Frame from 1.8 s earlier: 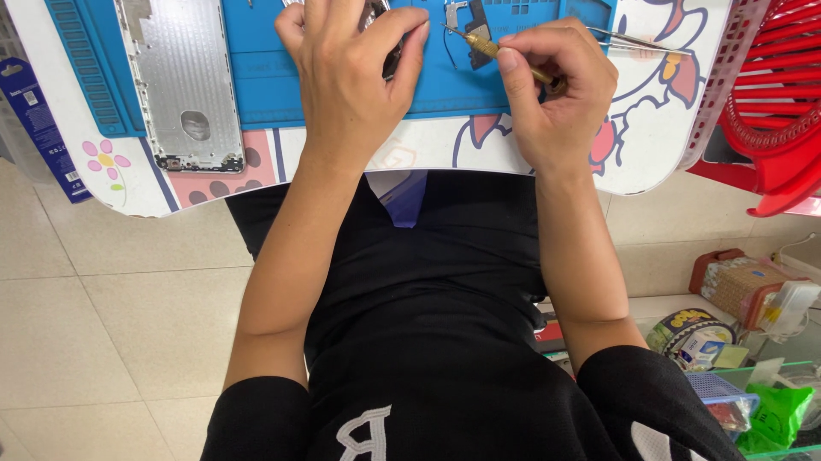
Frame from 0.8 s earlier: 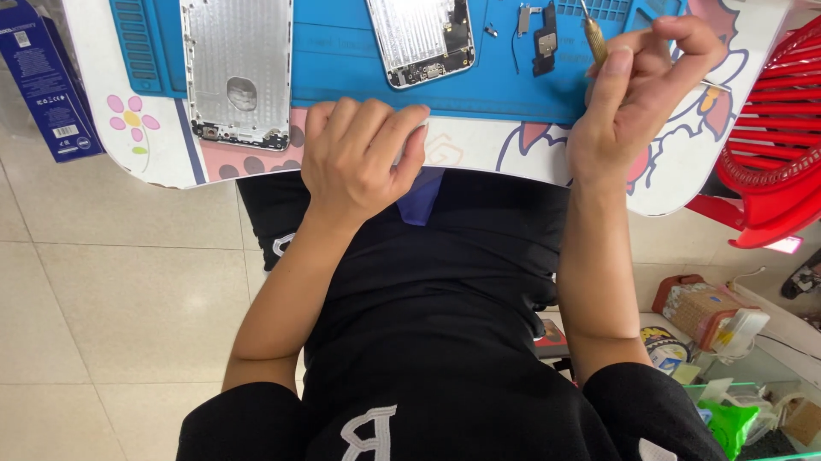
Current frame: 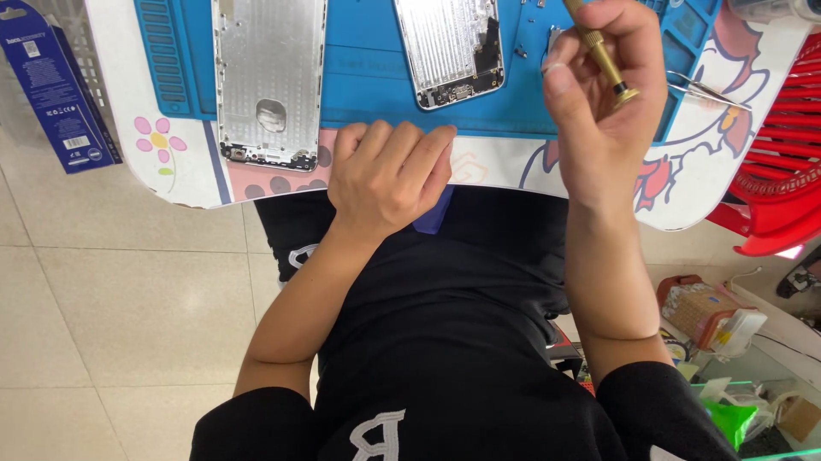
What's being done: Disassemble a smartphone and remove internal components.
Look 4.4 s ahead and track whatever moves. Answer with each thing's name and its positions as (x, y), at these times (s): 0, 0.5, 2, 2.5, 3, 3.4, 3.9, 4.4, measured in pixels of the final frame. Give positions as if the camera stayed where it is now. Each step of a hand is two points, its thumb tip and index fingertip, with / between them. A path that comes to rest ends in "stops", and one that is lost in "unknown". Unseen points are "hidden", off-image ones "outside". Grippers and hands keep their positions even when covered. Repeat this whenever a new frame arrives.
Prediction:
gold precision screwdriver: (590, 38) (595, 73) (506, 91) (479, 96) (458, 106) (473, 98) (469, 101) (465, 104)
right hand: (556, 66)/(586, 30) (612, 86)/(579, 66) (503, 89)/(481, 91) (459, 95)/(461, 65) (448, 107)/(479, 96) (516, 95)/(486, 86) (444, 111)/(466, 90) (442, 119)/(449, 82)

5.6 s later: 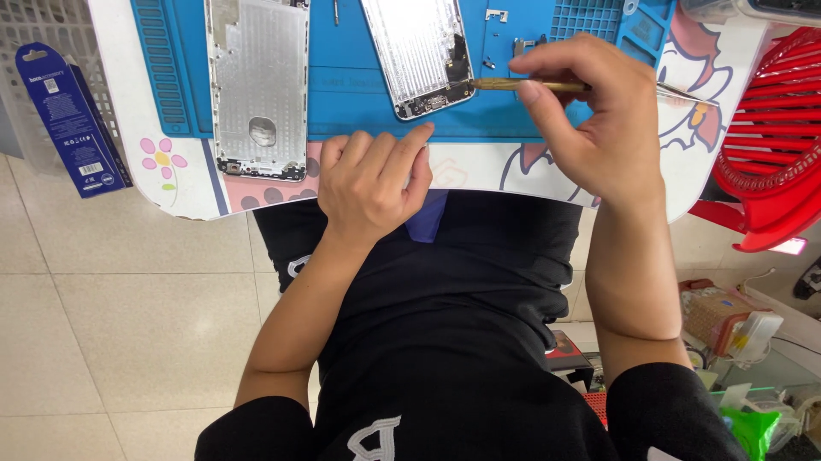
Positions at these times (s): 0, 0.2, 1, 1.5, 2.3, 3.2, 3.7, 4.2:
gold precision screwdriver: (532, 85) (557, 95) (551, 105) (553, 106) (562, 93) (447, 103) stops
silver phone housing with black flex cable: (410, 20) (410, 20) (410, 20) (410, 20) (410, 20) (410, 20) (406, 46) (405, 44)
left hand: (419, 142)/(426, 123) (420, 147)/(426, 125) (481, 144)/(486, 84) (479, 145)/(483, 99) (441, 137)/(425, 79) (422, 141)/(388, 83) stops
right hand: (530, 86)/(526, 71) (561, 90)/(560, 87) (557, 98)/(556, 103) (556, 101)/(556, 98) (579, 94)/(578, 90) (437, 98)/(437, 97) (429, 103)/(433, 102) (420, 113)/(442, 104)

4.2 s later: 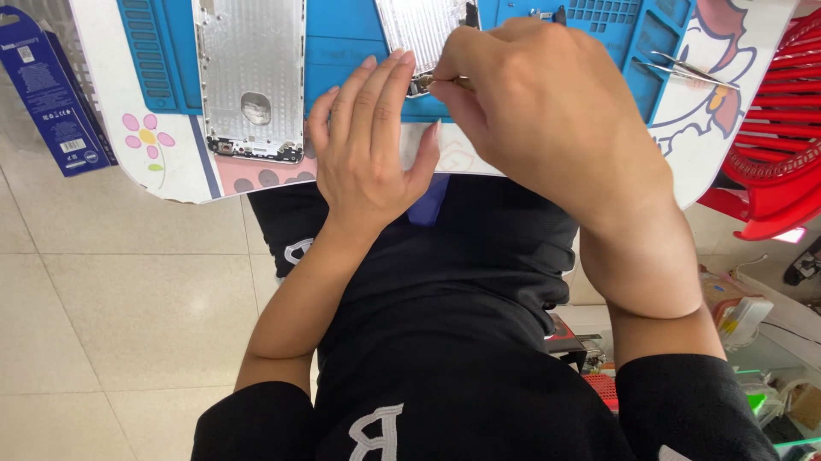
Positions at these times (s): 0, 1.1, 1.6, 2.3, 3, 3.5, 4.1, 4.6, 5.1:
gold precision screwdriver: (462, 82) hidden hidden hidden hidden (520, 82) (478, 90) (486, 89) (571, 88)
left hand: (431, 118)/(403, 59) (438, 124)/(396, 74) (430, 124)/(397, 78) (426, 121)/(390, 61) (429, 119)/(395, 58) (434, 118)/(399, 55) (434, 119)/(398, 53) (435, 117)/(400, 51) (445, 129)/(427, 72)
right hand: (437, 90)/(463, 80) (413, 81)/(393, 44) (426, 73)/(423, 39) (401, 68)/(406, 33) (420, 72)/(444, 68) (517, 70)/(515, 71) (468, 83)/(472, 75) (476, 78)/(483, 74) (569, 82)/(578, 74)

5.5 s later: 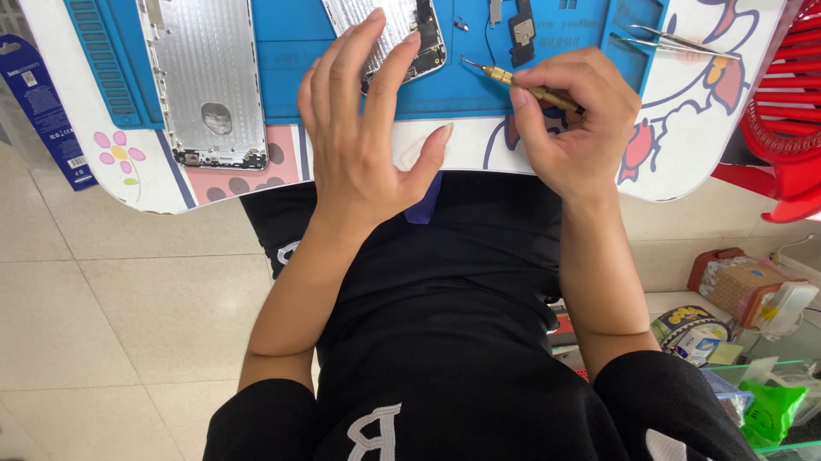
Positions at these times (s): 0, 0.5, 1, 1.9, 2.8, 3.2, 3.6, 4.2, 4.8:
gold precision screwdriver: (526, 86) (522, 86) (524, 89) (532, 93) (537, 87) (523, 84) (493, 86) (459, 59) (468, 62)
silver phone housing with black flex cable: (372, 8) (372, 8) (372, 8) (372, 8) (372, 8) (372, 8) (372, 8) (373, 25) (373, 22)
left hand: (441, 128)/(407, 49) (461, 141)/(459, 56) (456, 134)/(444, 68) (457, 139)/(457, 77) (444, 140)/(437, 70) (356, 136)/(329, 77) (358, 120)/(323, 64) (370, 122)/(346, 71) (382, 101)/(353, 86)
right hand: (519, 86)/(526, 78) (514, 90)/(522, 89) (521, 85)/(527, 80) (524, 87)/(534, 85) (532, 84)/(543, 77) (546, 75)/(539, 76) (492, 80)/(503, 77) (455, 61)/(464, 49) (460, 60)/(471, 50)

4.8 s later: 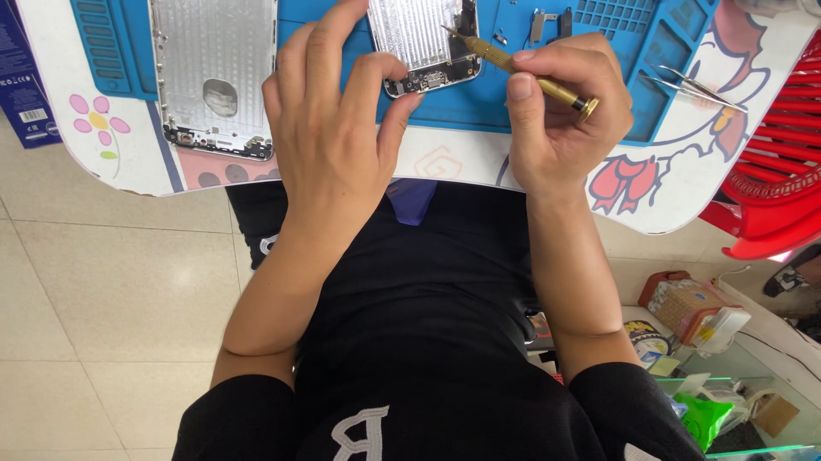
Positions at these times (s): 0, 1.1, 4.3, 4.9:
gold precision screwdriver: (523, 72) (535, 74) hidden (601, 85)
silver phone housing with black flex cable: (418, 10) (417, 3) (428, 39) (432, 23)
left hand: (420, 99)/(395, 79) (449, 101)/(457, 45) (445, 102)/(449, 49) (451, 108)/(457, 57)

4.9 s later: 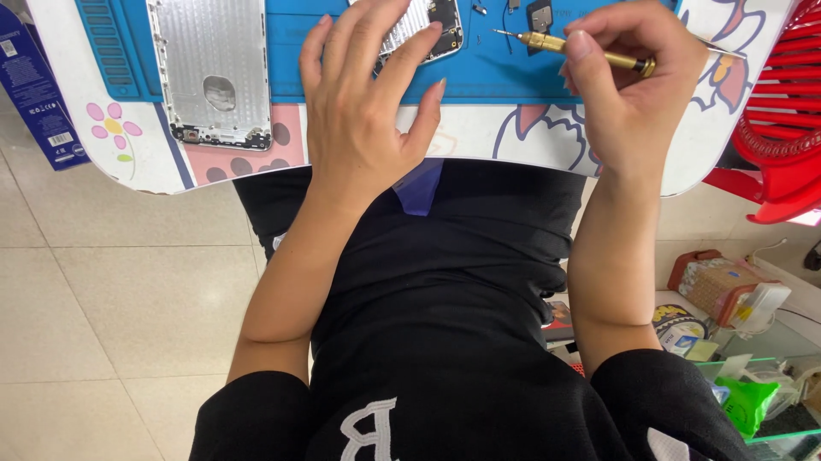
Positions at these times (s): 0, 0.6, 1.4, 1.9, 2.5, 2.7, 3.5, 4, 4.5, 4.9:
gold precision screwdriver: (580, 50) (557, 69) (582, 64) (624, 41) (590, 79) (598, 78) (604, 84) stops
silver phone housing with black flex cable: (404, 6) (397, 4) (397, 4) (397, 4) (397, 4) (397, 4) (397, 4) outside outside outside
metal tweezers: (716, 49) (716, 49) (716, 49) (716, 49) (716, 49) (716, 49) (698, 33) (558, 36) (455, 34) (496, 30)
left hand: (432, 87)/(431, 35) (471, 138)/(483, 73) (471, 133)/(483, 55) (482, 130)/(482, 43) (478, 112)/(477, 44) (478, 108)/(466, 21) (477, 119)/(471, 41) (441, 103)/(413, 27) (435, 90)/(373, 1) (409, 84)/(335, 1)
right hand: (579, 39)/(584, 38) (555, 56)/(566, 46) (589, 43)/(599, 41) (623, 43)/(619, 35) (561, 110)/(578, 75) (564, 118)/(585, 84) (693, 39)/(696, 29) (529, 64)/(539, 36) (435, 52)/(455, 23) (462, 26)/outside

